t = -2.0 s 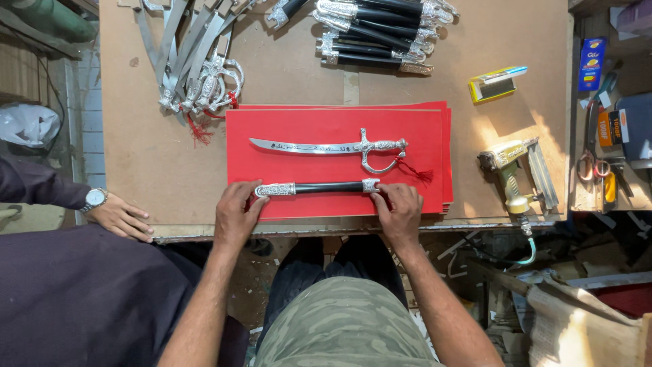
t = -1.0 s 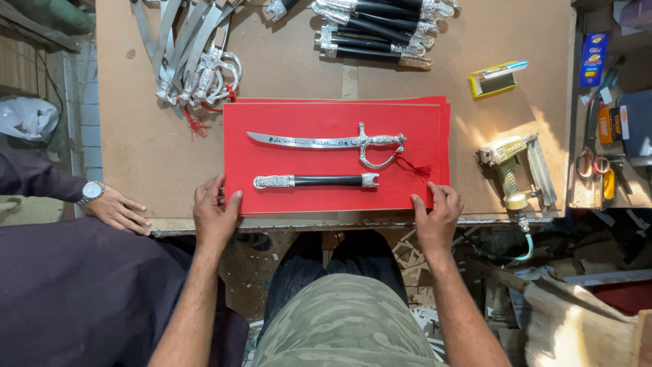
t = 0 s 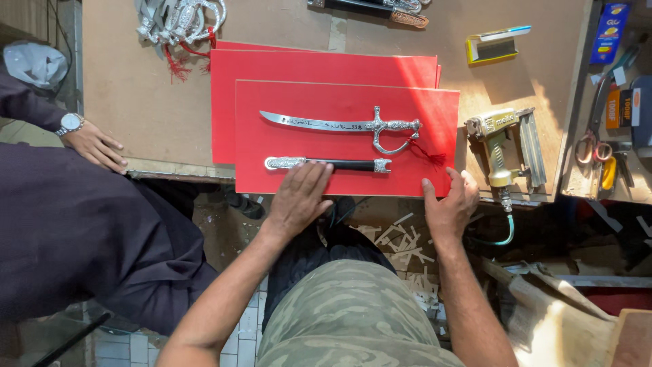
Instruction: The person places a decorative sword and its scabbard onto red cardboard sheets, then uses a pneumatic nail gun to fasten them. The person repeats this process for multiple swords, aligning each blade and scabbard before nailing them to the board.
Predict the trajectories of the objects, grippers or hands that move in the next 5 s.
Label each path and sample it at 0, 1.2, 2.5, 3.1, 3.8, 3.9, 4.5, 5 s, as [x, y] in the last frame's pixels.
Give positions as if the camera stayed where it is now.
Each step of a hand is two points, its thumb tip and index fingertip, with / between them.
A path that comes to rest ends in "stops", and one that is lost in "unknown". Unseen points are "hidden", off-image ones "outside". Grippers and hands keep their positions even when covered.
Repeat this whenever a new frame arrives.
silver decorative sword with red tassel: [346, 126] [396, 96] [388, 96] [373, 106] [384, 120] [390, 114] [396, 111] [392, 116]
black scabbard with silver ends: [330, 164] [379, 115] [377, 111] [375, 129] [372, 150] [382, 138] [390, 129] [387, 132]
red cardboard sheet: [346, 141] [425, 119] [433, 118] [426, 131] [426, 160] [441, 153] [451, 153] [452, 164]
pneumatic nail gun: [502, 146] [412, 202] [350, 170] [348, 192] [372, 241] [357, 223] [327, 186] [323, 187]
left hand: [333, 201]/[330, 160] [348, 142]/[370, 106] [347, 141]/[366, 107] [349, 164]/[368, 121] [301, 188]/[324, 147] [304, 183]/[329, 138] [310, 168]/[334, 125] [308, 169]/[330, 127]
right hand: [421, 179]/[450, 165] [428, 201]/[433, 191] [375, 165]/[367, 161] [374, 186]/[362, 176] [388, 240]/[391, 229] [378, 223]/[374, 215] [352, 184]/[344, 178] [349, 185]/[343, 172]

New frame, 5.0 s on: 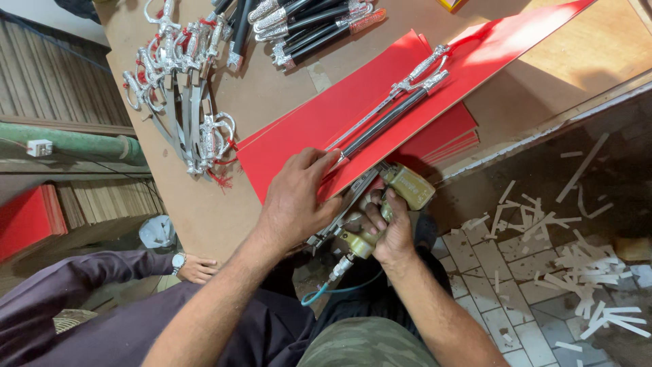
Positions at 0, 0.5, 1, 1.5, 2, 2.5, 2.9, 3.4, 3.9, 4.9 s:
silver decorative sword with red tassel: [381, 107] [381, 108] [381, 112] [390, 141] [376, 143] [255, 295] [230, 315] [121, 331] hidden hidden
black scabbard with silver ends: [383, 123] [385, 125] [382, 131] [391, 186] [378, 189] [292, 341] [270, 354] [177, 354] hidden hidden
red cardboard sheet: [413, 112] [405, 122] [387, 168] [381, 164] [355, 202] [250, 323] [230, 323] outside stops
pneumatic nail gun: [375, 207] [368, 213] [358, 220] [608, 251] [546, 19] [526, 33] stops
red cardboard sheet: [321, 122] [321, 122] [321, 122] [321, 122] [321, 122] [321, 122] [321, 122] [312, 140] [323, 133] [316, 81]
left hand: [337, 199]/[333, 152] [337, 197]/[336, 152] [338, 201]/[335, 154] [337, 252]/[300, 240] [363, 217]/[368, 206] outside/[296, 364] outside [294, 227]/[266, 217] [288, 189]/[241, 207] [303, 244]/[284, 233]
right hand: [392, 191]/[381, 183] [385, 195]/[375, 191] [372, 204]/[360, 204] [641, 254]/[640, 240] [527, 37]/outside [423, 92]/[441, 62] [418, 93]/[431, 46] [270, 191]/[247, 147] [416, 71]/[428, 29] [403, 138]/[385, 130]

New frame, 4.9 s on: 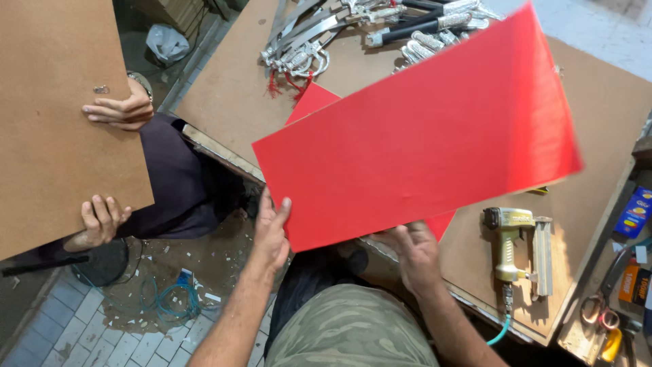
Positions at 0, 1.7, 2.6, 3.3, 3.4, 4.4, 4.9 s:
silver decorative sword with red tassel: hidden [317, 73] [384, 93] [409, 177] [391, 188] [356, 213] [362, 196]
left hand: [290, 201]/[286, 181] [343, 54]/[341, 47] [313, 87]/[321, 68] [326, 140]/[333, 112] [323, 141]/[326, 106] [290, 168]/[293, 155] [288, 150]/[299, 150]
right hand: [413, 224]/[410, 207] outside [396, 206]/[408, 193] [403, 190]/[403, 174] [400, 192]/[400, 178] [441, 266]/[457, 260] [462, 259]/[435, 243]

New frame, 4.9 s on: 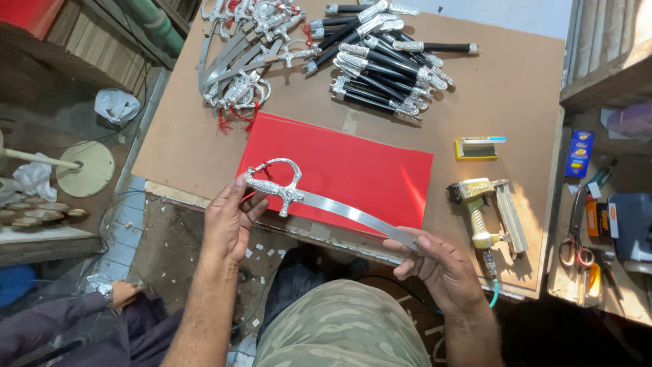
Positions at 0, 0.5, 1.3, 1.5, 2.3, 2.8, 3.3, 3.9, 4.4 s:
silver decorative sword with red tassel: [328, 205] [348, 149] [375, 64] [398, 60] [497, 89] stops
silver decorative sword with red tassel: hidden hidden [265, 42] [253, 14] [263, 134] [337, 176] [328, 186] [337, 207] [321, 230]
left hand: [238, 180]/[251, 178] [246, 144]/[243, 134] [280, 45]/[279, 37] [254, 21]/[253, 9] [246, 123]/[253, 116] [293, 156]/[295, 148] [283, 172]/[278, 160] [291, 162]/[300, 157] [295, 163]/[306, 165]
right hand: [428, 240]/[402, 231] [415, 200]/[400, 184] [393, 122]/[391, 109] [406, 113]/[406, 100] [407, 148]/[396, 145] [413, 215]/[406, 215] [388, 211]/[390, 200] [345, 198]/[343, 162] [317, 187]/[314, 157]

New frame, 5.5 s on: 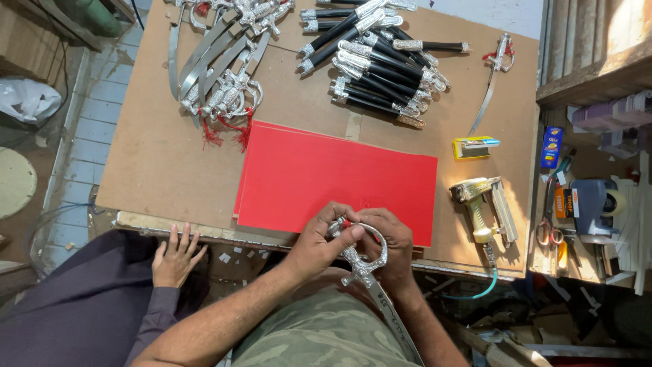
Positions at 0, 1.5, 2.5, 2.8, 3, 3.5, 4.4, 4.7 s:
red cardboard sheet: [336, 186] [336, 186] [336, 186] [340, 191] [339, 191] [340, 214] stops
silver decorative sword with red tassel: [375, 288] [339, 205] [340, 204] [341, 205] [339, 205] [337, 231] stops
left hand: [355, 231]/[354, 220] [285, 208]/[280, 182] [287, 202]/[281, 180] [262, 208]/[248, 186] [255, 214]/[246, 199] [252, 244]/[238, 230] [290, 230]/[289, 214] [290, 231]/[287, 212]
right hand: [355, 228]/[355, 216] [398, 223]/[407, 208] [411, 226]/[413, 223] [428, 239]/[441, 232] [427, 240]/[433, 235] [425, 266]/[433, 259] [399, 246]/[404, 238] [399, 246]/[405, 237]

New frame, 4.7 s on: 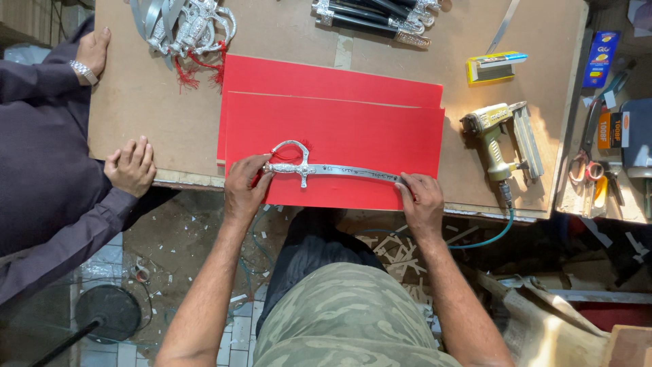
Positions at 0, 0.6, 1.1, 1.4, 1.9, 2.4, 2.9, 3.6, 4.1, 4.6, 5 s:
pneumatic nail gun: [499, 140] [499, 140] [506, 137] [506, 141] [506, 141] [506, 141] [506, 137] [380, 199] [332, 177] [329, 179] [322, 180]
red cardboard sheet: [332, 152] [332, 152] [332, 152] [332, 152] [332, 152] [332, 152] [332, 152] [373, 124] [381, 123] stops
silver decorative sword with red tassel: [328, 170] [328, 169] [336, 169] [337, 169] [335, 169] [335, 169] [339, 168] [368, 118] stops
left hand: [274, 172]/[267, 151] [313, 193]/[322, 169] [317, 192]/[329, 168] [318, 194]/[332, 169] [318, 192]/[328, 168] [318, 191]/[328, 169] [320, 191]/[331, 167] [317, 144]/[336, 86] [314, 142]/[334, 84] [317, 145]/[337, 87] [317, 148]/[338, 89]
right hand: [397, 184]/[403, 174] [395, 184]/[400, 175] [491, 165]/[523, 137] [431, 176]/[442, 162] [411, 182]/[415, 177] [410, 180]/[414, 176] [481, 147]/[522, 101] [387, 191]/[388, 184] [345, 167]/[343, 159] [344, 169]/[340, 162] [339, 168]/[335, 165]

